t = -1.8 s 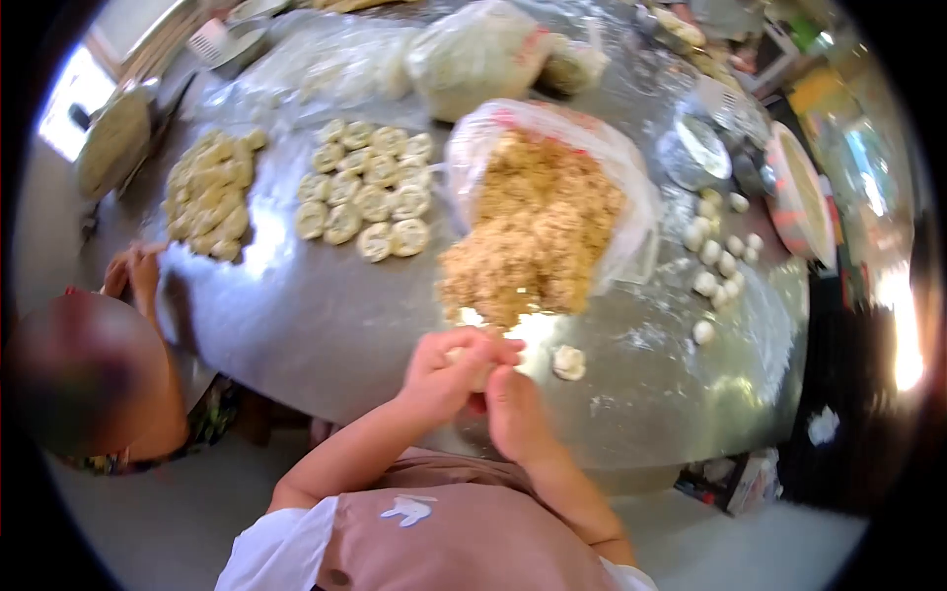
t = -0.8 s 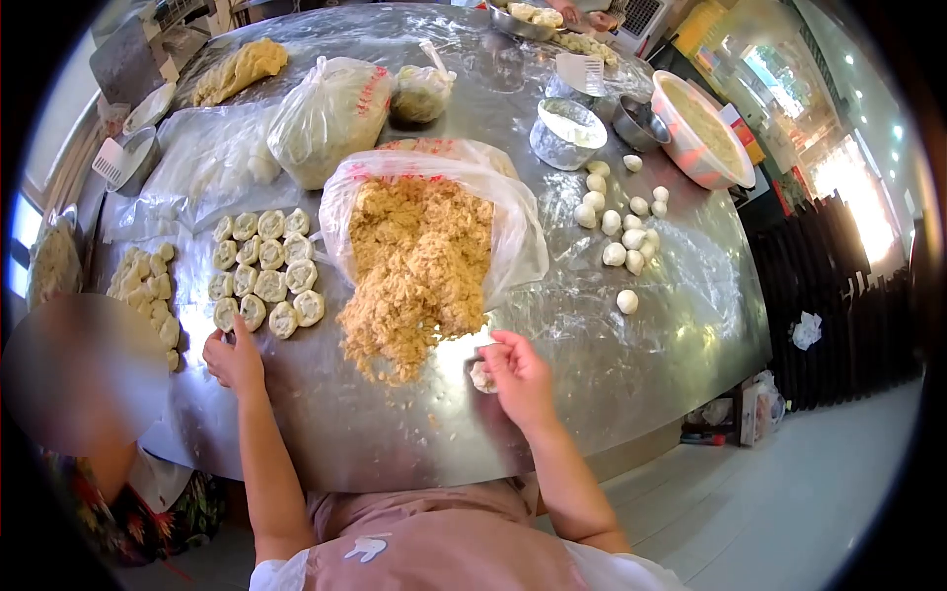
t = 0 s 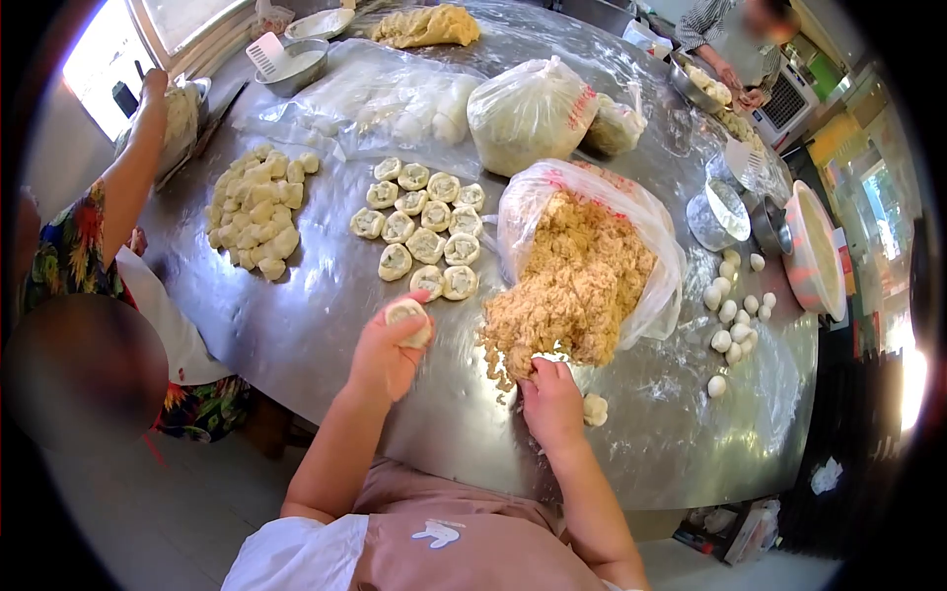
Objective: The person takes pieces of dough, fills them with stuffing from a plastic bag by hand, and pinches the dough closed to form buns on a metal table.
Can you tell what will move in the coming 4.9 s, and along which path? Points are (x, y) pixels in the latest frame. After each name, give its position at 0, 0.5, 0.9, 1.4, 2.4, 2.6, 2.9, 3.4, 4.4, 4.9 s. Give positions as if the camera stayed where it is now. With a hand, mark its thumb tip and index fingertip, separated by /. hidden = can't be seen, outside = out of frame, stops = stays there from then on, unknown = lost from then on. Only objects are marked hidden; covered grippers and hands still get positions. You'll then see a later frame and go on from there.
white dough bun: (407, 321) (480, 377) (487, 381) (519, 368) (522, 391) (532, 391) (548, 380) hidden hidden hidden
left hand: (415, 315)/(419, 293) (486, 366)/(499, 355) (496, 372)/(507, 362) (522, 361)/(532, 345) (539, 398)/(547, 380) (543, 392)/(557, 374) (548, 389)/(560, 367) (570, 410)/(570, 352) (568, 478)/(587, 415) (540, 430)/(539, 420)
right hand: (524, 381)/(535, 361) (535, 390)/(552, 364) (552, 374)/(564, 359) (528, 387)/(536, 372) (525, 403)/(526, 378) (542, 394)/(537, 381) (594, 364)/(580, 347) (566, 373)/(539, 376) (569, 371)/(580, 337) (534, 427)/(545, 418)

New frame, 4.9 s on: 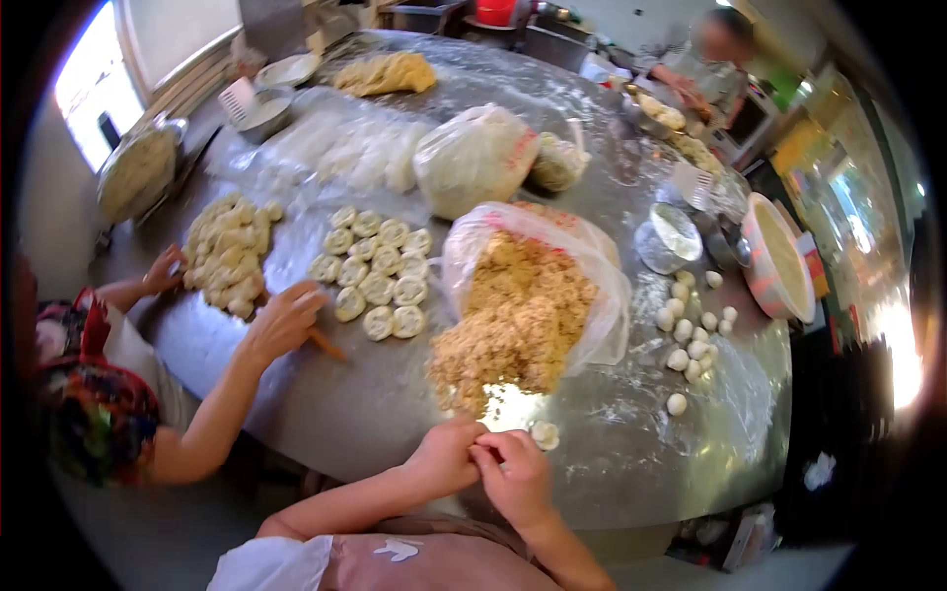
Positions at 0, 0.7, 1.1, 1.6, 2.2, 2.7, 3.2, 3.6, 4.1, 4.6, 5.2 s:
white dough bun: hidden (446, 428) (482, 408) (617, 376) (697, 349) stops
white dough bun: hidden (316, 295) (316, 295) (316, 295) (318, 313) (390, 394) (456, 421) (451, 411) (460, 409) (469, 430) (489, 421)
left hand: (485, 454)/(484, 445) (407, 361)/(421, 413) (381, 367)/(448, 350) (349, 320)/(335, 294) (326, 312)/(313, 298) (374, 375)/(394, 359) (447, 393)/(471, 392) (462, 405)/(470, 394) (458, 397)/(477, 388) (477, 427)/(492, 415) (486, 423)/(500, 397)
right hand: (476, 450)/(485, 441) (528, 432)/(538, 413) (475, 407)/(455, 402) (653, 377)/(619, 370) (489, 417)/(502, 391) (472, 423)/(481, 400) (467, 425)/(471, 407) (468, 424)/(475, 405) (462, 445)/(498, 391) (478, 426)/(471, 411) (535, 395)/(513, 368)

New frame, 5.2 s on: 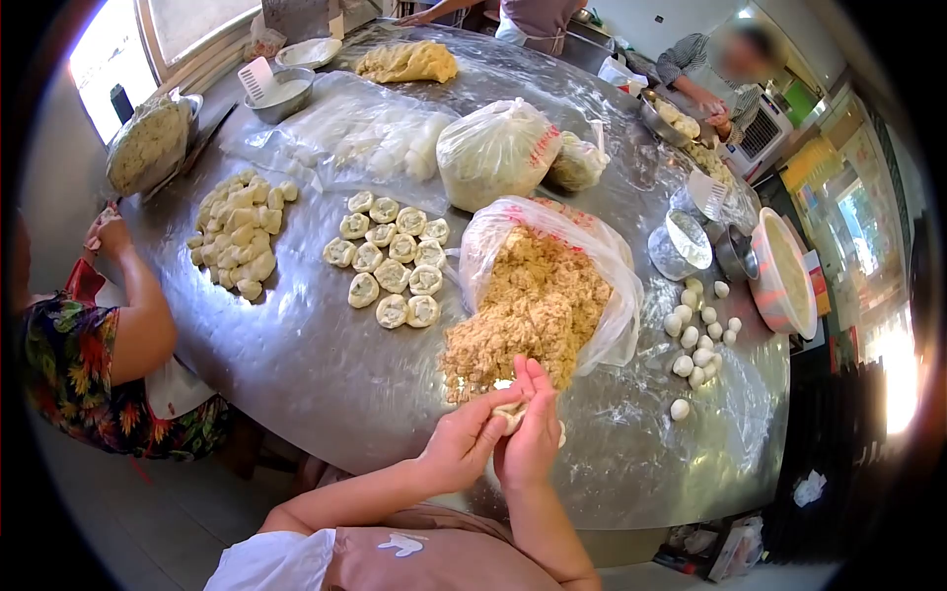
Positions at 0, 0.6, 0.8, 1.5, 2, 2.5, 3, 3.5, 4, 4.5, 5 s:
white dough bun: (509, 415) (516, 415) (519, 415) (484, 402) (480, 422) (475, 420) (673, 412) (670, 393) stops
white dough bun: hidden hidden hidden hidden hidden (339, 278) (339, 278) (333, 288) (389, 377) (419, 397) (430, 407)
left hand: (503, 418)/(518, 392) (499, 402)/(505, 372) (517, 419)/(530, 396) (417, 352)/(493, 368) (480, 388)/(511, 406) (492, 394)/(508, 414) (337, 289)/(304, 277) (341, 287)/(325, 279) (388, 362)/(403, 354) (425, 383)/(435, 374) (432, 392)/(443, 383)
right hand: (552, 391)/(530, 364) (494, 403)/(505, 373) (555, 379)/(565, 337) (502, 410)/(485, 393) (523, 412)/(475, 405) (497, 427)/(477, 403) (682, 418)/(667, 414) (532, 418)/(546, 400) (478, 401)/(485, 395) (497, 425)/(517, 392) (467, 412)/(472, 404)

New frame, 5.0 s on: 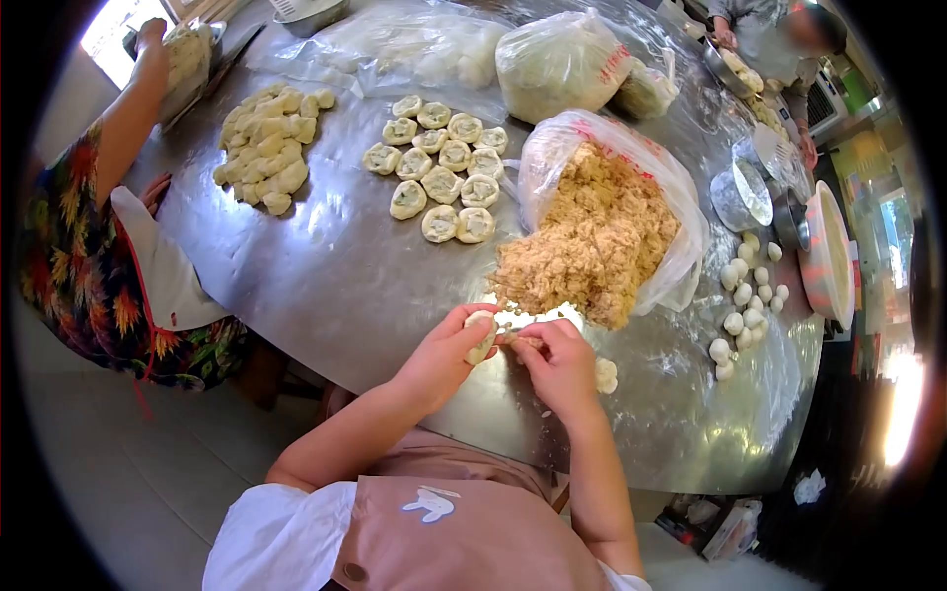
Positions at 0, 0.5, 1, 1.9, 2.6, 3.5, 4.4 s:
white dough bun: (479, 335) (515, 337) (522, 332) hidden hidden (557, 337) (534, 361)
left hand: (484, 318)/(496, 308) (518, 326)/(530, 315) (532, 334)/(542, 319) (566, 355)/(585, 333) (584, 366)/(592, 337) (556, 321)/(571, 332) (565, 348)/(579, 331)
right hand: (519, 343)/(525, 335) (534, 350)/(534, 328) (534, 347)/(542, 335) (577, 347)/(567, 335) (609, 342)/(565, 309) (630, 361)/(625, 274) (577, 353)/(519, 346)

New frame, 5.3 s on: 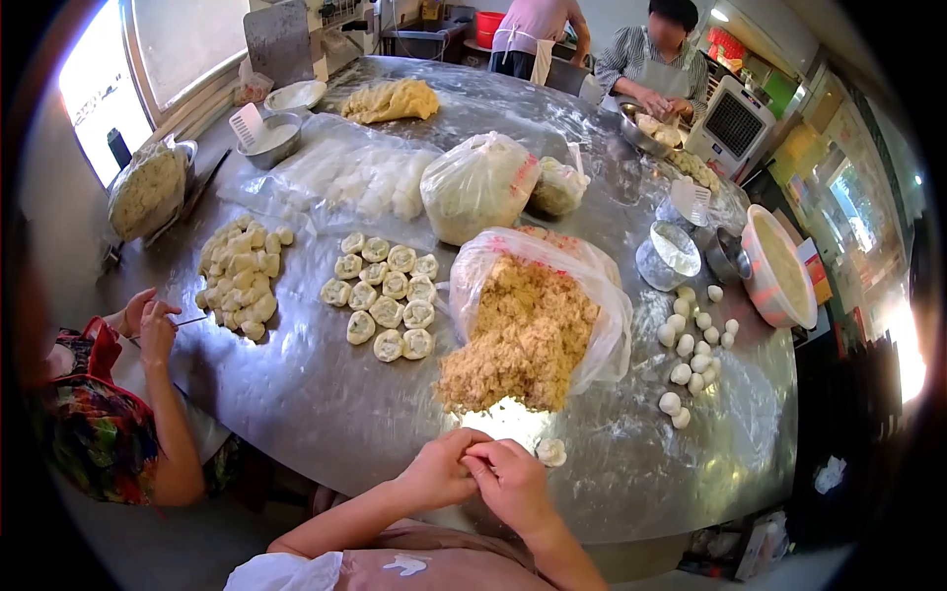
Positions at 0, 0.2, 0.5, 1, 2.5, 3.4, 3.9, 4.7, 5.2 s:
white dough bun: (472, 473) (474, 479) (477, 486) (458, 458) hidden hidden hidden hidden hidden
white dough bun: hidden hidden hidden (327, 321) (327, 321) (335, 332) (322, 354) (460, 439) (458, 439)
left hand: (485, 468)/(487, 454) (478, 484)/(479, 476) (501, 483)/(513, 485) (433, 398)/(449, 442) (330, 329)/(308, 327) (346, 329)/(326, 323) (325, 342)/(323, 337) (465, 433)/(474, 427) (460, 432)/(471, 426)
right hand: (470, 462)/(475, 451) (476, 472)/(483, 466) (563, 453)/(565, 452) (529, 453)/(536, 437) (512, 492)/(538, 460) (463, 426)/(488, 397) (494, 411)/(500, 398) (509, 410)/(514, 397) (508, 404)/(513, 392)

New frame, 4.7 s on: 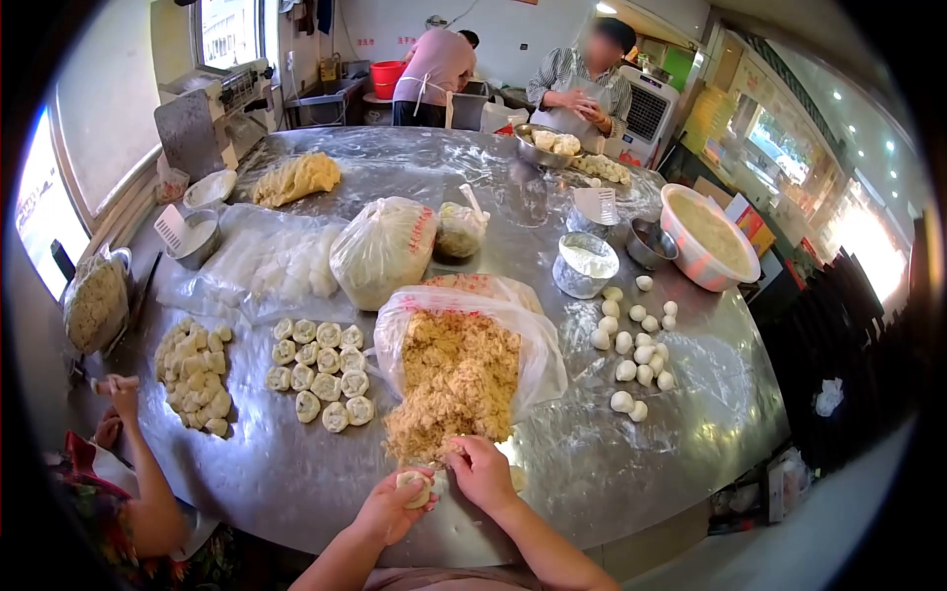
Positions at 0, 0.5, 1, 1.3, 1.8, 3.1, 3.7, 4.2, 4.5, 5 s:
white dough bun: (413, 488) (412, 487) (415, 477) (413, 478) (415, 478) (431, 474) (431, 466) (428, 465) hidden hidden
left hand: (417, 481)/(426, 474) (414, 481)/(423, 473) (395, 459)/(428, 456) (411, 467)/(425, 458) (420, 474)/(429, 462) (431, 468)/(442, 455) (431, 465)/(443, 451) (418, 458)/(438, 442) (428, 471)/(441, 456) (432, 471)/(444, 457)
right hand: (453, 452)/(454, 439) (449, 446)/(451, 435) (423, 479)/(421, 465) (425, 482)/(424, 466) (432, 483)/(437, 474) (432, 472)/(431, 454) (445, 452)/(434, 455) (435, 470)/(426, 441) (421, 470)/(417, 454) (451, 455)/(437, 435)

